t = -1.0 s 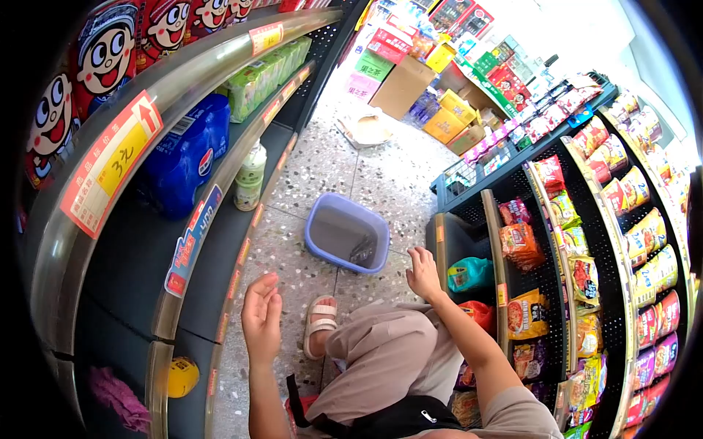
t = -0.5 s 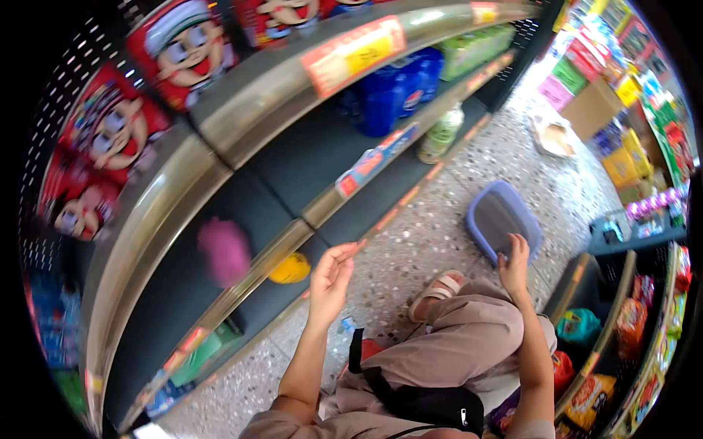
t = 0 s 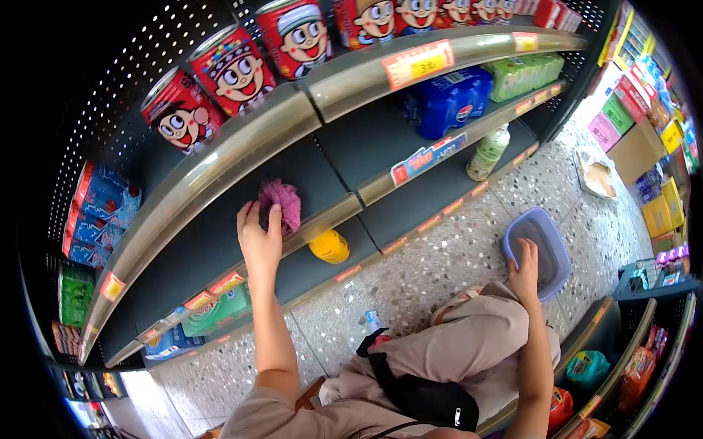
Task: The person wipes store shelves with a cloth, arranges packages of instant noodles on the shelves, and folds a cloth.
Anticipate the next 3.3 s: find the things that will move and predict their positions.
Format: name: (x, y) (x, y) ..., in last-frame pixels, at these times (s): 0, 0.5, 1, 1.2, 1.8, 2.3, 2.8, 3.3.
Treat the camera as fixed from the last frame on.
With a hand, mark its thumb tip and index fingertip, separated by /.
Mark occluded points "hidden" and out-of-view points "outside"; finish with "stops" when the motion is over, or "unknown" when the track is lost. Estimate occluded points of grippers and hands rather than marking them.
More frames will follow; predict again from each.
pink cloth: (280, 204) (289, 195) (531, 286) (551, 308) (586, 333) (590, 372) (586, 380) (589, 372)
left hand: (274, 209)/(260, 204) (290, 191)/(284, 187) (545, 286)/(549, 270) (574, 300)/(580, 290) (616, 307)/(617, 304) (616, 353)/(618, 348) (606, 379)/(603, 379) (606, 381)/(602, 383)
right hand: (516, 262)/(521, 241) (522, 269)/(531, 251) (560, 294)/(573, 263) (577, 317)/(585, 285) (597, 356)/(599, 350) (607, 398)/(614, 390) (603, 392)/(610, 384) (602, 385)/(607, 378)

